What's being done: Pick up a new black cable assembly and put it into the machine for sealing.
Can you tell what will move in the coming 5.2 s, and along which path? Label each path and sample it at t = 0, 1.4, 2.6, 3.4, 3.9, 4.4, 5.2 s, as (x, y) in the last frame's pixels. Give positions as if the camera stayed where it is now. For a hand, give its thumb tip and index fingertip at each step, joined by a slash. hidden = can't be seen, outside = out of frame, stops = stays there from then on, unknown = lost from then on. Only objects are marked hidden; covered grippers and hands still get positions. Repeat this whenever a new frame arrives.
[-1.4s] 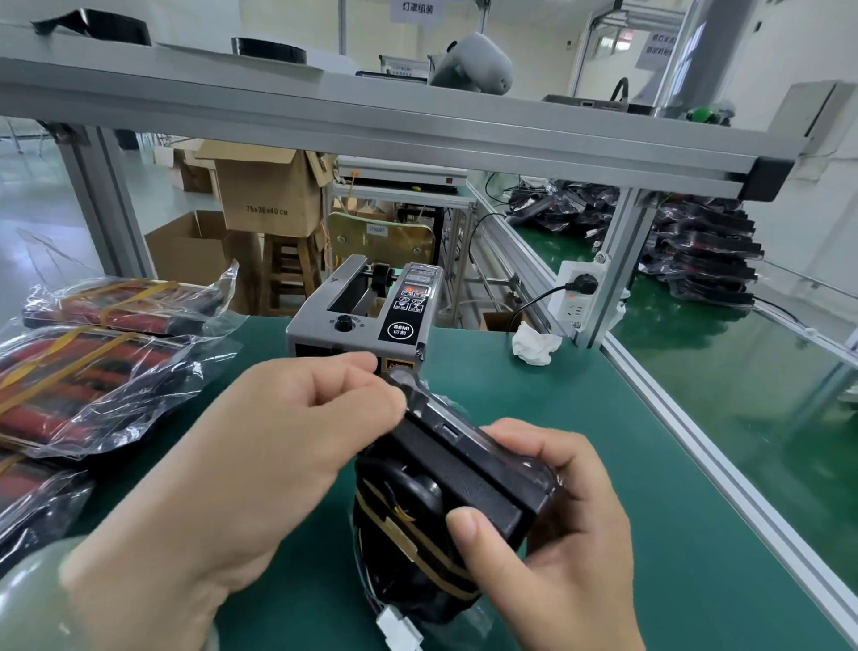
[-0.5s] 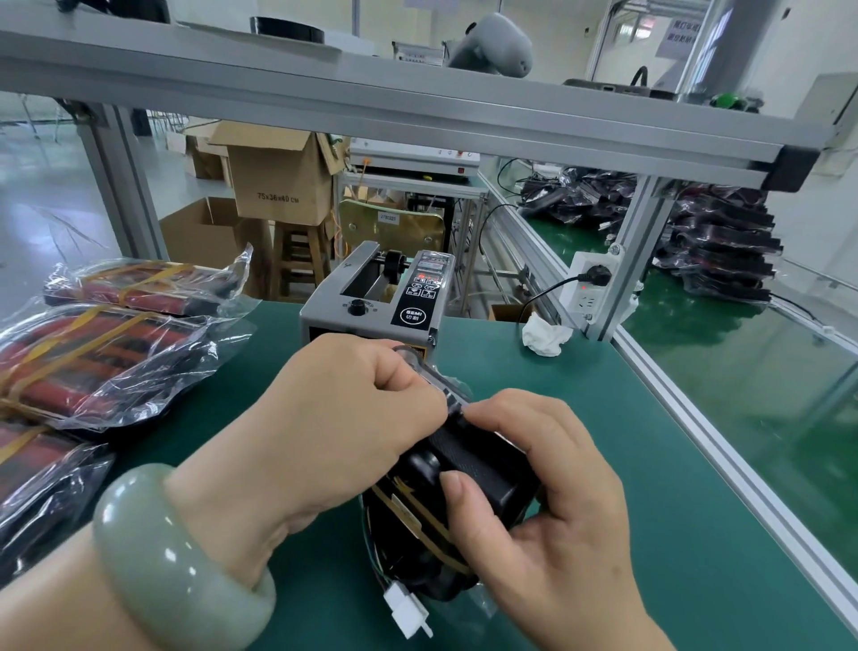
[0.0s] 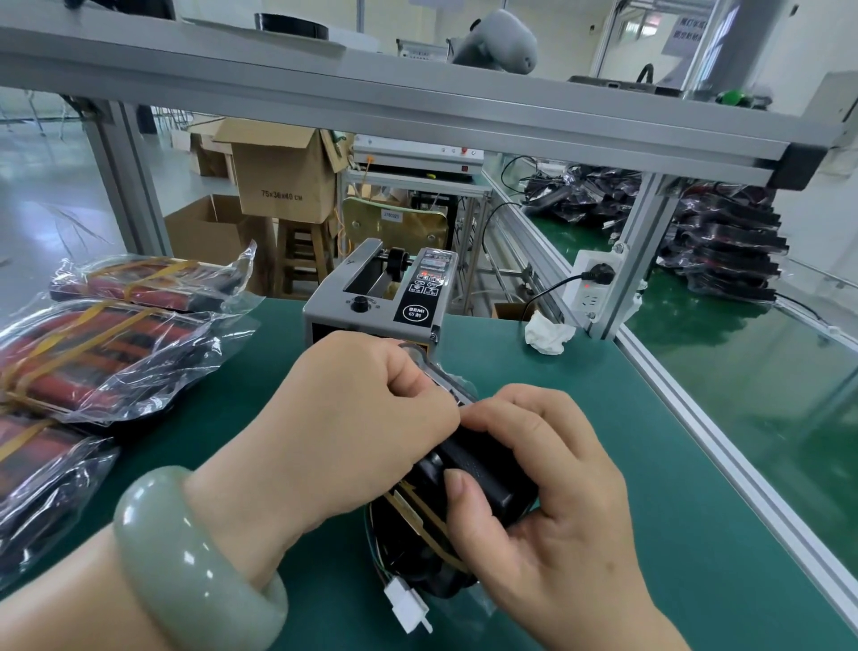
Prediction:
black lamp and cable assembly with rubber bands: (445, 483) (460, 471) (444, 492) (438, 489) (434, 491) (431, 498) (430, 501)
left hand: (441, 398)/(434, 415) (501, 390)/(439, 330) (333, 359)/(338, 368) (348, 349)/(348, 359) (363, 388)/(368, 394) (365, 399)/(356, 404) (376, 399)/(360, 408)
right hand: (455, 468)/(453, 412) (477, 467)/(515, 398) (433, 506)/(420, 421) (428, 507)/(410, 427) (394, 464)/(411, 399) (400, 471)/(384, 404) (399, 465)/(369, 409)

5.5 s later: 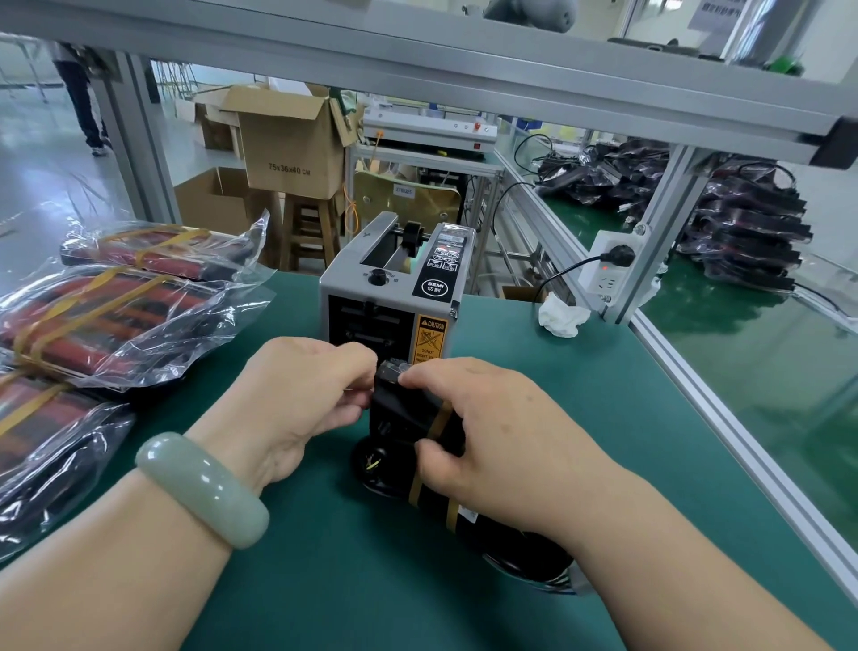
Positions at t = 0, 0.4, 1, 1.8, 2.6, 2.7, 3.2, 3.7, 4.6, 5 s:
black lamp and cable assembly with rubber bands: (453, 477) (455, 475) (458, 477) (478, 475) (481, 480) (482, 478) (454, 479) (440, 483) stops
left hand: (383, 366)/(371, 379) (404, 357)/(409, 360) (402, 368)/(418, 355) (360, 335)/(362, 345) (354, 322)/(359, 336) (351, 322)/(350, 335) (429, 421)/(428, 443) (416, 429)/(426, 445) (432, 451)/(451, 459) (432, 452)/(439, 472)
right hand: (415, 441)/(389, 378) (414, 441)/(421, 383) (413, 443)/(424, 383) (526, 543)/(518, 446) (524, 541)/(520, 454) (522, 546)/(519, 459) (433, 559)/(486, 418) (449, 513)/(444, 416) (412, 572)/(447, 424) (438, 546)/(458, 420)

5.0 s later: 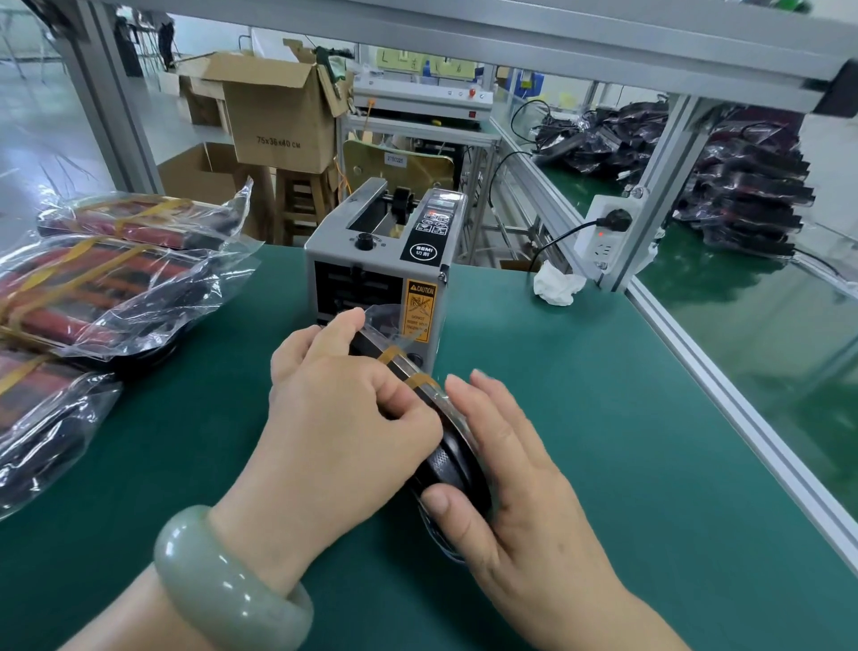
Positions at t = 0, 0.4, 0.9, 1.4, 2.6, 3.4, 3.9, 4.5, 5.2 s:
black lamp and cable assembly with rubber bands: (426, 443) (430, 442) (444, 438) (446, 446) (441, 403) (446, 426) (453, 416) (453, 416) (459, 411)
left hand: (419, 413)/(426, 433) (425, 405)/(428, 427) (464, 390)/(432, 327) (491, 418)/(492, 374) (469, 402)/(468, 315) (355, 351)/(370, 310) (357, 295)/(358, 307) (352, 297)/(356, 302) (347, 287)/(338, 303)
right hand: (422, 500)/(442, 378) (415, 499)/(424, 409) (438, 486)/(485, 401) (431, 501)/(474, 415) (475, 395)/(525, 280) (456, 467)/(459, 372) (451, 467)/(467, 367) (452, 464)/(477, 359) (457, 448)/(480, 364)

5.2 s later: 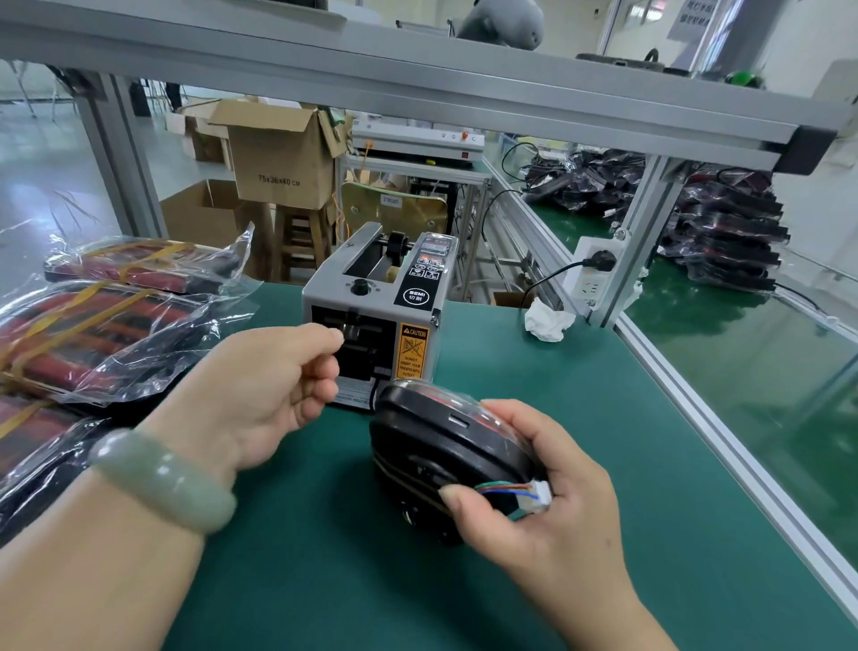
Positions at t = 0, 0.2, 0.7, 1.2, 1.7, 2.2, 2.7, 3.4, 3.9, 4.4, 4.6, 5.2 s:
black lamp and cable assembly with rubber bands: (448, 459) (445, 446) (445, 451) (445, 454) (449, 455) (442, 456) (423, 461) (426, 485) (426, 489) (425, 489) stops
small piece of clear tape: (350, 333) (373, 345) (445, 386) hidden hidden hidden hidden hidden hidden hidden hidden hidden
small piece of clear tape: hidden hidden hidden hidden hidden hidden hidden hidden hidden hidden (348, 333) (395, 415)
left hand: (342, 333)/(334, 349) (386, 368)/(405, 369) (425, 373)/(408, 386) (428, 376)/(400, 399) (499, 373)/(458, 359) (468, 408)/(455, 370) (322, 325)/(325, 324) (414, 389)/(418, 394) (347, 343)/(354, 348) (346, 332)/(348, 342) (343, 329)/(341, 339) (385, 409)/(378, 422)
right hand: (446, 497)/(468, 413) (444, 470)/(466, 386) (426, 453)/(461, 373) (436, 443)/(453, 377) (423, 469)/(471, 381) (425, 527)/(504, 356) (439, 505)/(452, 430) (434, 500)/(407, 391) (430, 505)/(412, 404) (429, 505)/(413, 405) (419, 487)/(414, 397) (395, 494)/(402, 390)

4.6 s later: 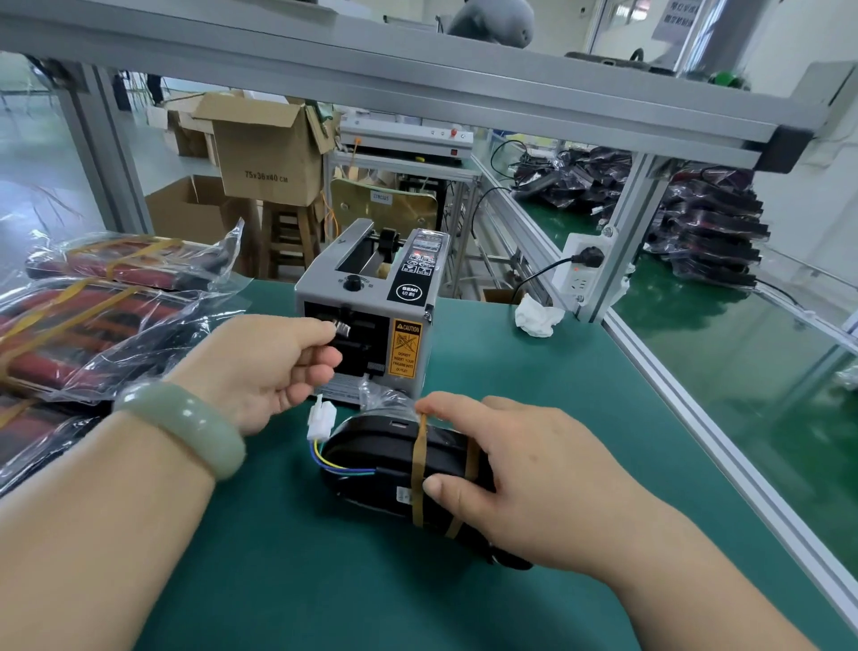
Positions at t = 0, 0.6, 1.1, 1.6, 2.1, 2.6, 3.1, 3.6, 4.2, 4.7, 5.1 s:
small piece of clear tape: (342, 329) (389, 410) hidden hidden hidden hidden hidden hidden hidden hidden hidden
small piece of clear tape: hidden hidden hidden hidden hidden hidden hidden hidden hidden (340, 331) (433, 452)
left hand: (336, 325)/(335, 335) (379, 403)/(373, 417) (380, 414)/(359, 438) (377, 403)/(349, 436) (393, 403)/(363, 437) (373, 378)/(390, 385) (410, 410)/(412, 399) (333, 338)/(334, 350) (343, 323)/(341, 337) (335, 332)/(337, 347) (418, 445)/(422, 462)
right hand: (416, 479)/(409, 391) (392, 486)/(398, 385) (398, 487)/(395, 401) (398, 491)/(405, 401) (395, 486)/(391, 413) (401, 479)/(414, 411) (466, 539)/(467, 403) (446, 569)/(487, 439) (445, 571)/(490, 445) (469, 494)/(474, 429) (417, 508)/(439, 440)

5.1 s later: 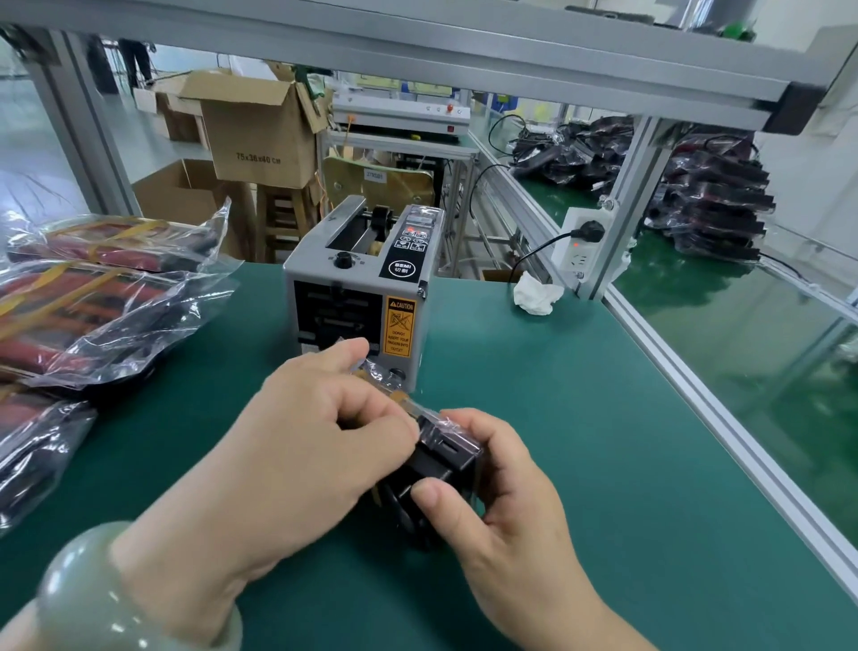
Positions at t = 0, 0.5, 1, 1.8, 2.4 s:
right hand: (411, 486)/(432, 417) (410, 488)/(430, 422) (414, 479)/(431, 413) (454, 451)/(427, 423) (423, 433)/(431, 427)

